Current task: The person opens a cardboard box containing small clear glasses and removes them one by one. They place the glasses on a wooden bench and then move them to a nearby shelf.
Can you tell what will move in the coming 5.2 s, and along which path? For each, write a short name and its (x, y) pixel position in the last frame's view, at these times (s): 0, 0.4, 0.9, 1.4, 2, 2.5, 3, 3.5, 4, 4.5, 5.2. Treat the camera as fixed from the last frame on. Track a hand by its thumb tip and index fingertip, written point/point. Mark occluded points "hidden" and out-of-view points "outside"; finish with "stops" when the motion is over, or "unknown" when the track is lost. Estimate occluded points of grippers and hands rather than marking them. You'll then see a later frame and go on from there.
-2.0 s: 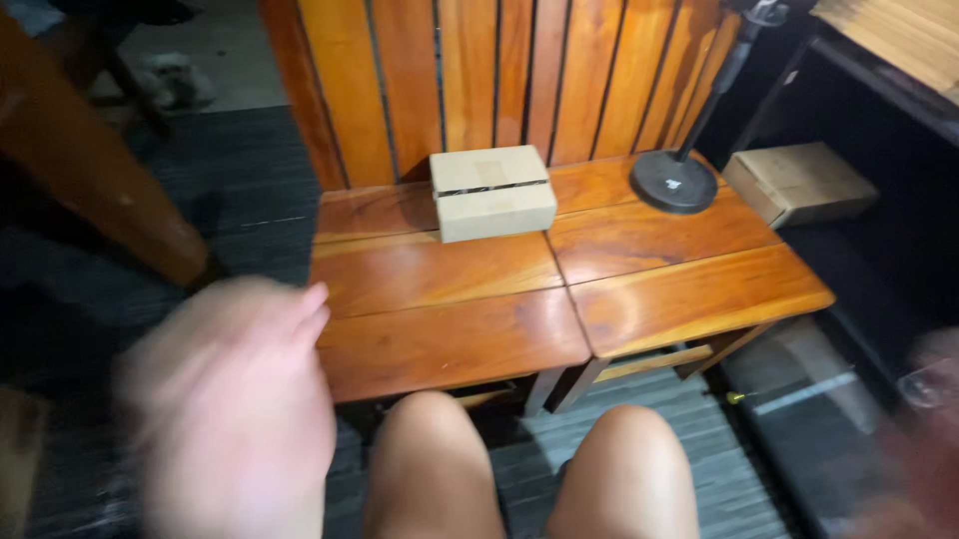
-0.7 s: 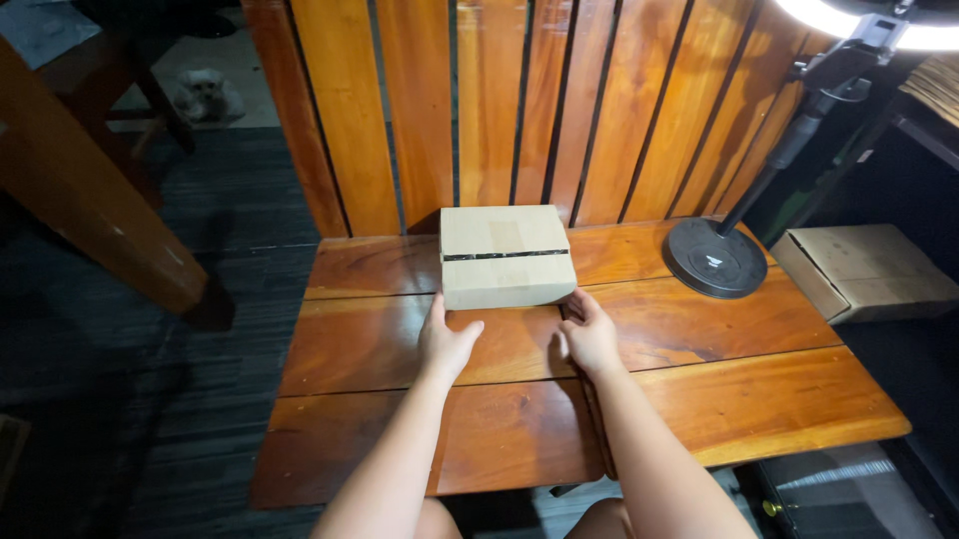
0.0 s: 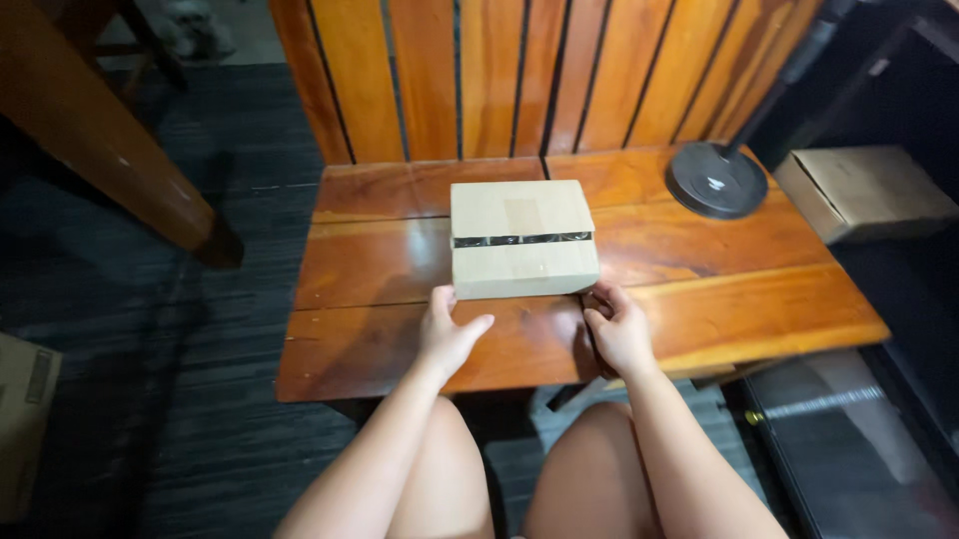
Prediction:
cardboard box of glasses: (523, 240) (530, 270) (536, 302) (535, 308) (537, 306) stops
left hand: (493, 317)/(458, 291) (501, 365)/(463, 329) (507, 404)/(464, 366) (500, 409)/(462, 372) (480, 365)/(458, 333) (471, 251)/(472, 236) (460, 201)/(465, 214) (452, 200)/(454, 229) (450, 278)/(441, 276) (483, 375)/(456, 340) (463, 342)/(462, 326)
right hand: (584, 312)/(589, 278) (600, 340)/(603, 313) (608, 378)/(613, 350) (610, 384)/(618, 357) (607, 380)/(619, 353) (607, 378)/(618, 350) (608, 376)/(616, 351) (606, 377)/(616, 349) (619, 375)/(615, 354) (616, 348)/(621, 328) (609, 320)/(615, 318)

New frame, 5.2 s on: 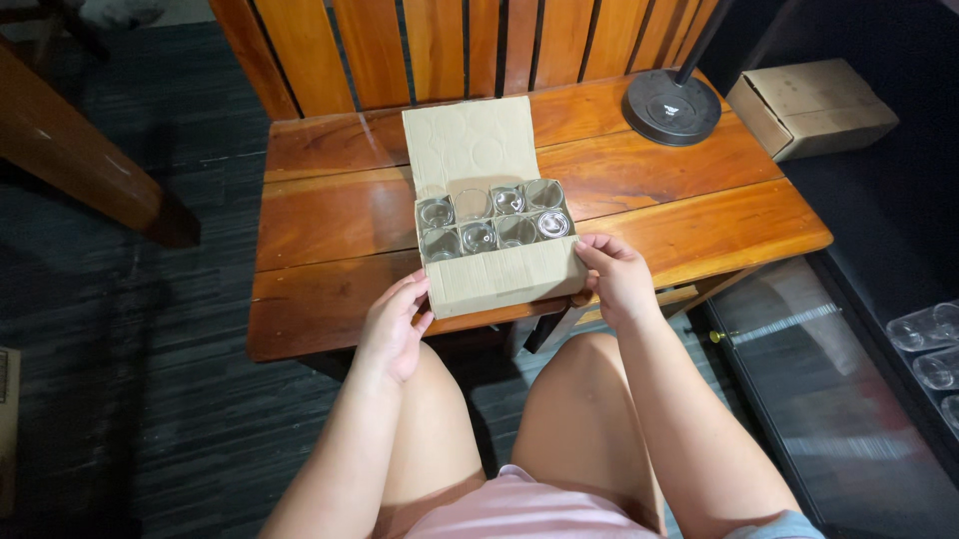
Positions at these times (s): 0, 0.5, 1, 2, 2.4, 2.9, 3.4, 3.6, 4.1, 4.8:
small clear glass: hidden hidden (562, 261) (562, 261) (562, 261) (562, 261) (562, 260) (561, 261) (570, 247) (712, 175)
left hand: (429, 280)/(427, 267) (432, 296)/(427, 282) (436, 374)/(438, 362) (484, 448)/(478, 454) (482, 398)/(483, 394) (536, 275)/(536, 254) (548, 277)/(541, 251) (555, 280)/(542, 251) (567, 271)/(559, 228) (707, 201)/(704, 156)
right hand: (571, 246)/(577, 244) (582, 254)/(583, 249) (627, 332)/(618, 325) (580, 386)/(580, 386) (604, 345)/(603, 344) (574, 280)/(576, 239) (573, 282)/(573, 241) (571, 281)/(573, 242) (575, 274)/(585, 233) (682, 208)/(735, 154)

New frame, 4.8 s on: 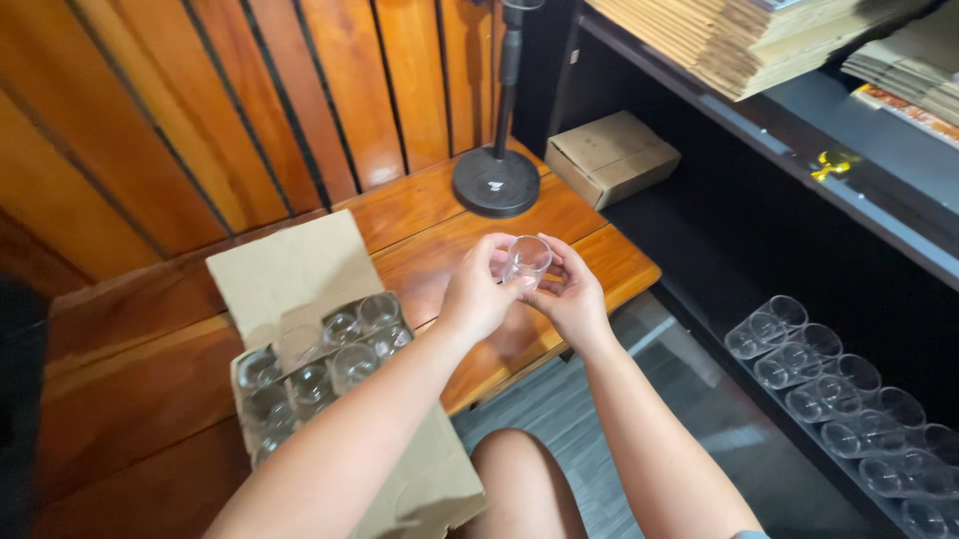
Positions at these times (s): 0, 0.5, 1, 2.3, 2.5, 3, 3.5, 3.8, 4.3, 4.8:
small clear glass: (526, 260) (563, 226) (565, 200) stops
left hand: (530, 284)/(516, 242) (565, 248)/(552, 225) (560, 221)/(550, 196) (471, 262)/(470, 236) (364, 321)/(362, 295) (346, 414)/(347, 387) (353, 417)/(355, 385) stops
right hand: (510, 296)/(541, 234) (552, 243)/(584, 205) (552, 213)/(583, 182) (507, 278)/(515, 262) (454, 325)/(460, 312) (379, 426)/(377, 385) (379, 423)/(373, 381) stops

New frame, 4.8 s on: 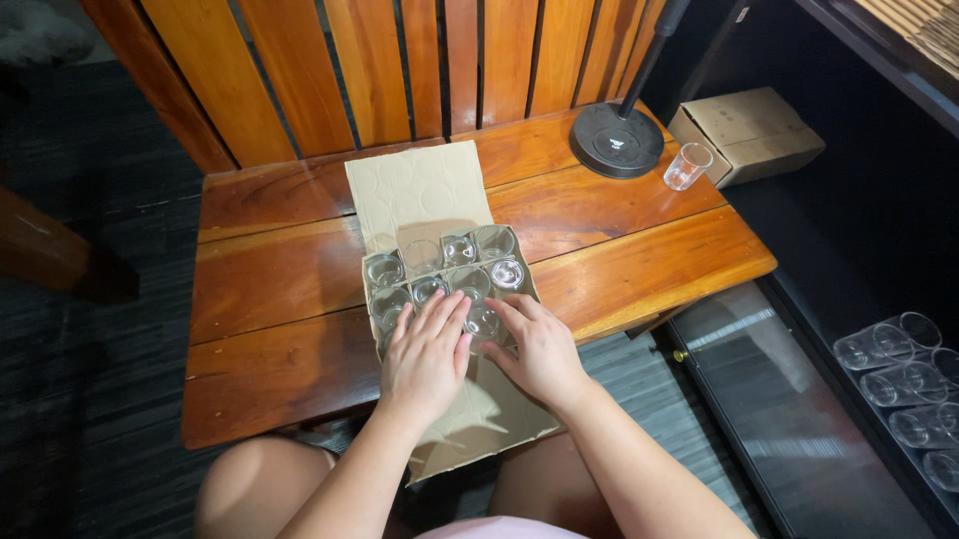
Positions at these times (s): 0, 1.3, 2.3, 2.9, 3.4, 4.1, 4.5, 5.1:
small clear glass: (479, 323) (482, 324) (531, 291) (628, 254) (635, 220) (663, 189) (659, 175) (661, 174)
left hand: (468, 336)/(468, 302) (468, 336)/(469, 302) (513, 314)/(505, 273) (619, 260)/(616, 278) (646, 242)/(618, 219) (658, 211)/(651, 182) (656, 191)/(642, 174) (666, 193)/(640, 176)
right hand: (488, 348)/(488, 304) (482, 357)/(491, 307) (516, 322)/(545, 273) (614, 278)/(656, 237) (630, 249)/(661, 220) (648, 200)/(676, 186) (651, 184)/(676, 174) (648, 194)/(673, 184)

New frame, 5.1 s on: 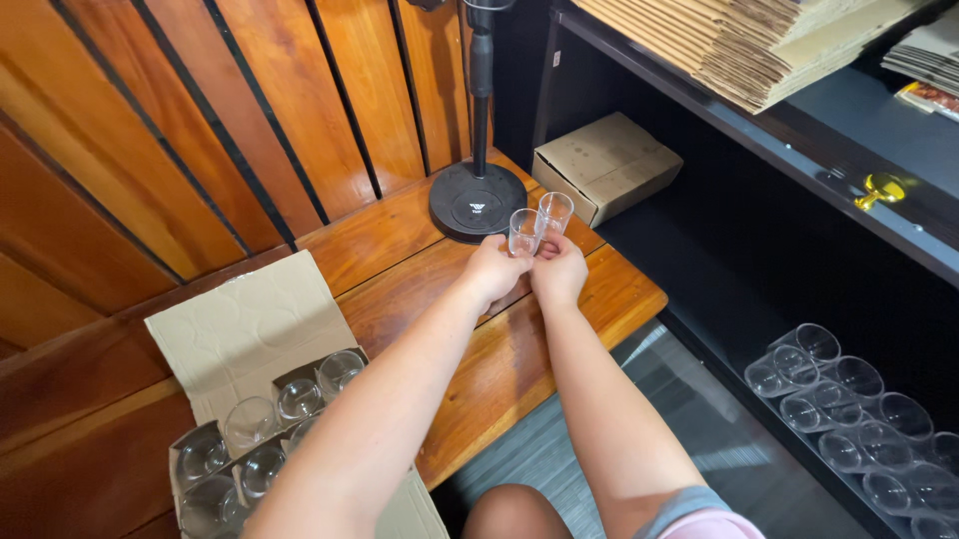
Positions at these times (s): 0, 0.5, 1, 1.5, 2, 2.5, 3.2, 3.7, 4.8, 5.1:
small clear glass: (307, 436) (307, 436) (307, 436) (307, 436) (307, 436) (307, 436) (307, 436) (307, 436) (317, 453) (320, 454)
left hand: (530, 258)/(505, 239) (368, 349)/(358, 306) (275, 503)/(268, 474) (307, 476)/(288, 438) (310, 472)/(287, 434) (309, 478)/(283, 435) (311, 480)/(284, 436) (316, 479)/(288, 432) (313, 493)/(288, 441) (314, 494)/(288, 440)
right hand: (519, 255)/(543, 237) (461, 314)/(479, 291) (334, 465)/(335, 427) (322, 481)/(316, 428) (328, 479)/(319, 425) (330, 477)/(318, 425) (329, 480)/(318, 426) (334, 479)/(319, 425) (335, 488)/(318, 432) (336, 488)/(320, 435)

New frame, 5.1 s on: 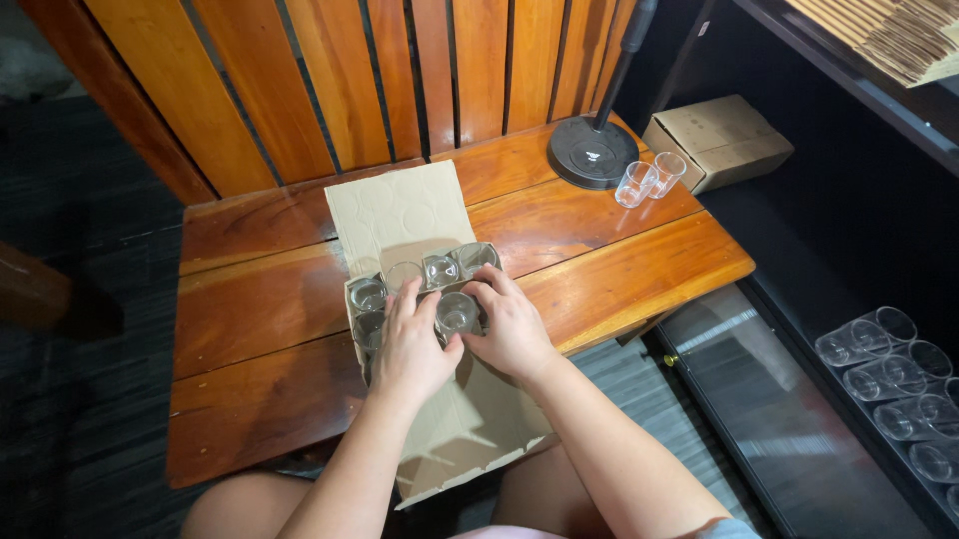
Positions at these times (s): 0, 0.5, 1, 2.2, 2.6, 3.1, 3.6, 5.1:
small clear glass: (457, 314) (457, 314) (469, 297) (602, 220) (609, 198) (610, 186) (613, 184) (604, 198)
left hand: (455, 338)/(438, 296) (457, 339)/(440, 298) (470, 323)/(454, 272) (608, 245)/(592, 215) (611, 222)/(599, 197) (609, 206)/(593, 191) (612, 216)/(585, 190) (416, 378)/(412, 341)
right hand: (469, 340)/(465, 296) (468, 340)/(465, 297) (470, 327)/(481, 278) (591, 238)/(623, 212) (599, 213)/(631, 197) (603, 197)/(628, 193) (602, 210)/(624, 206) (450, 369)/(445, 339)

